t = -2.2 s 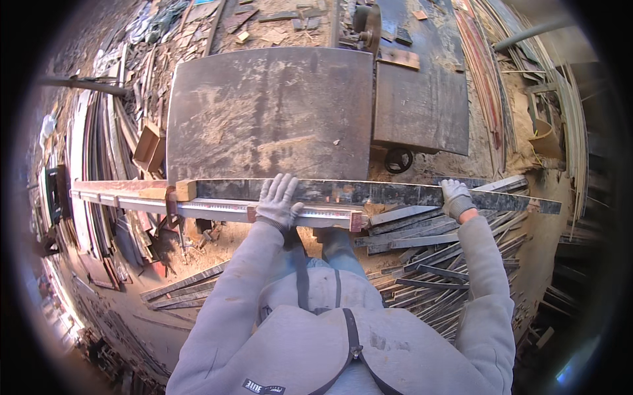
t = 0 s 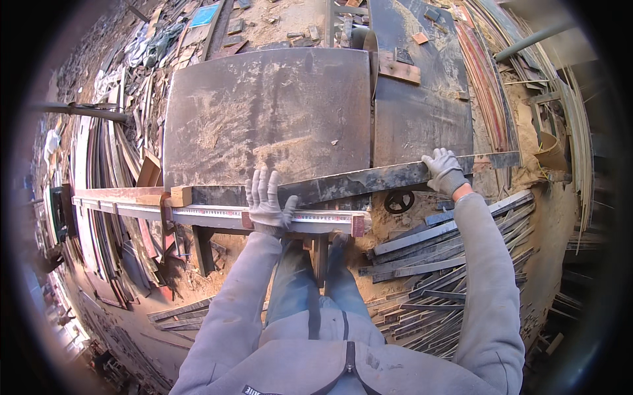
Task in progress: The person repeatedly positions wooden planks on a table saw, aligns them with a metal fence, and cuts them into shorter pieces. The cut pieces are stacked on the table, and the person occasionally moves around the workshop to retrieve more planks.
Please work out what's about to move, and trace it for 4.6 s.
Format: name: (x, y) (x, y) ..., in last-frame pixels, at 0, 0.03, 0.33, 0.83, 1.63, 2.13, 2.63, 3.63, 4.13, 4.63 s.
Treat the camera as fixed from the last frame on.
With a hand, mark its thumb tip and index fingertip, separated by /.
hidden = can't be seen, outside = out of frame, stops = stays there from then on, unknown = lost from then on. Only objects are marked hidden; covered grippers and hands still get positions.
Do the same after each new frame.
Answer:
long dark wooden plank: (381, 179) (371, 182) (330, 198) (344, 202) (359, 79) (311, 58) (312, 124) (312, 102) stops
short dark plank offcut with chipped face: hidden hidden hidden hidden hidden (432, 123) (412, 126) (408, 95) (429, 109) (436, 102)
sliding saw table with metal fence: (269, 128) (269, 128) (269, 128) (290, 128) (287, 46) (295, 32) (292, 74) (301, 55) stops
left hand: (295, 194)/(277, 170) (303, 196)/(285, 170) (290, 197)/(293, 178) (302, 195)/(295, 175) (304, 96)/(305, 83) (301, 82)/(302, 72) (298, 155)/(297, 132) (347, 99)/(348, 75) (330, 74)/(319, 54) (342, 152)/(335, 112)
right hand: (430, 183)/(425, 157) (424, 185)/(418, 160) (417, 211)/(421, 170) (435, 215)/(433, 189) (436, 125)/(435, 103) (440, 139)/(439, 124) (407, 135)/(404, 110) (406, 105)/(405, 84) (408, 108)/(416, 89) (525, 248)/(521, 237)

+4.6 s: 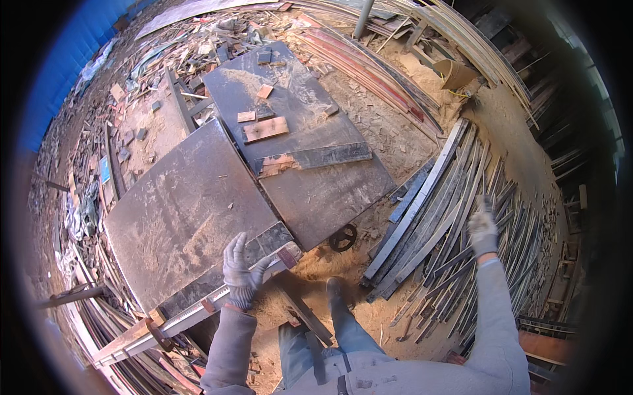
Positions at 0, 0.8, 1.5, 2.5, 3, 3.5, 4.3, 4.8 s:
short dark plank offcut with chipped face: (316, 158) (304, 208) (271, 187) (308, 180) (270, 201) (268, 193) (280, 170) (356, 266)
small dark square wood piece: hidden hidden hidden hidden hidden hidden (217, 178) (176, 47)
left hand: (270, 259)/(243, 233) (248, 260)/(214, 235) (243, 217)/(231, 198) (201, 161)/(160, 147) (262, 222)/(243, 195) (256, 215)/(244, 194) (225, 190)/(206, 178) (286, 246)/(272, 210)
right hand: (487, 203)/(477, 197) (344, 211)/(335, 191) (302, 183)/(291, 160) (307, 178)/(309, 190) (303, 201)/(288, 176) (299, 189)/(287, 171) (289, 185)/(295, 159) (356, 260)/(358, 262)

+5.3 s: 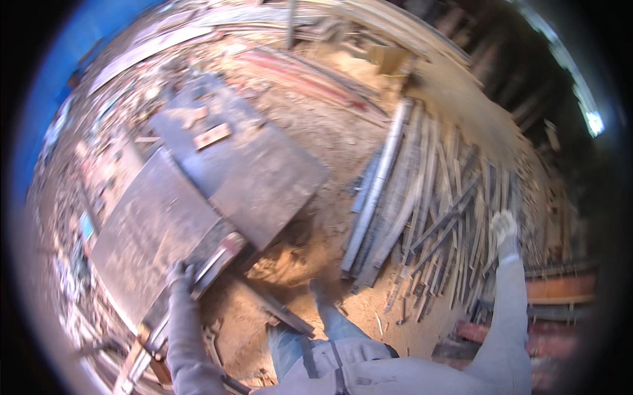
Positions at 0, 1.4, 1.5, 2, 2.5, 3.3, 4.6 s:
long dark wooden plank: hidden hidden hidden hidden (293, 365) (288, 364) (278, 368)
long dark wooden plank: (188, 269) (249, 351) (247, 352) (264, 387) outside outside outside
sliding saw table with metal fence: (156, 237) (212, 304) (207, 310) (225, 337) stops
left hand: (190, 268)/(183, 265) (291, 348)/(280, 341) (287, 342)/(275, 334) (278, 337)/(255, 356) (288, 364)/(288, 346) (210, 359)/(232, 327) (234, 357)/(230, 355)
right hand: (502, 215)/(502, 225) (236, 112)/(232, 115) (242, 114)/(239, 113) (320, 298)/(315, 288) (394, 360)/(367, 323) (388, 380)/(375, 374) (362, 370)/(350, 339)

